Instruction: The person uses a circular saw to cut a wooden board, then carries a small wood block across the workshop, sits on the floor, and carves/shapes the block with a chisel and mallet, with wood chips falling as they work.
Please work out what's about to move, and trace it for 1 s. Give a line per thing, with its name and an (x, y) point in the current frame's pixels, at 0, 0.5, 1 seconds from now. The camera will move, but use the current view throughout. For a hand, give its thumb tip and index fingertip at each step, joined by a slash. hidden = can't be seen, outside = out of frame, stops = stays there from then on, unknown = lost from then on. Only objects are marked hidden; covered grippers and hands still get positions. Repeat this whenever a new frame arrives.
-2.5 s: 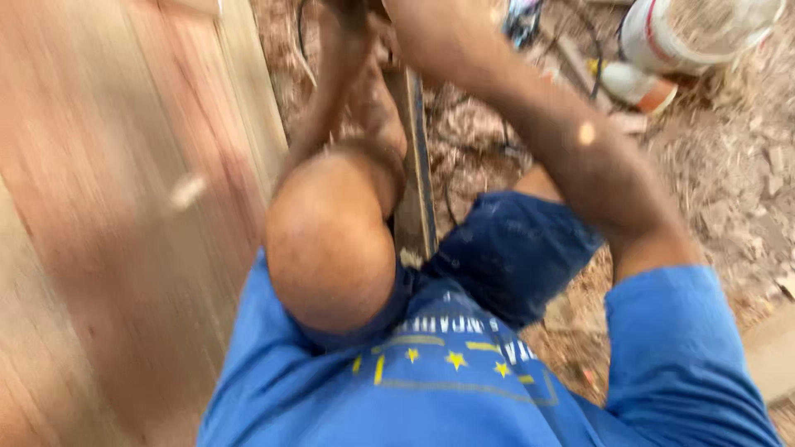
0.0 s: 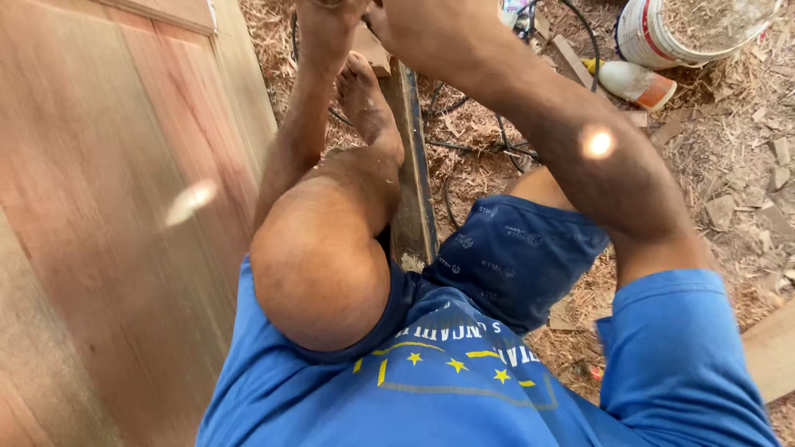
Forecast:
dark mallet with wooden handle: hidden (369, 3) (511, 97)
right hand: (381, 0)/(392, 4) (411, 53)/(411, 36) (460, 20)/(479, 26)

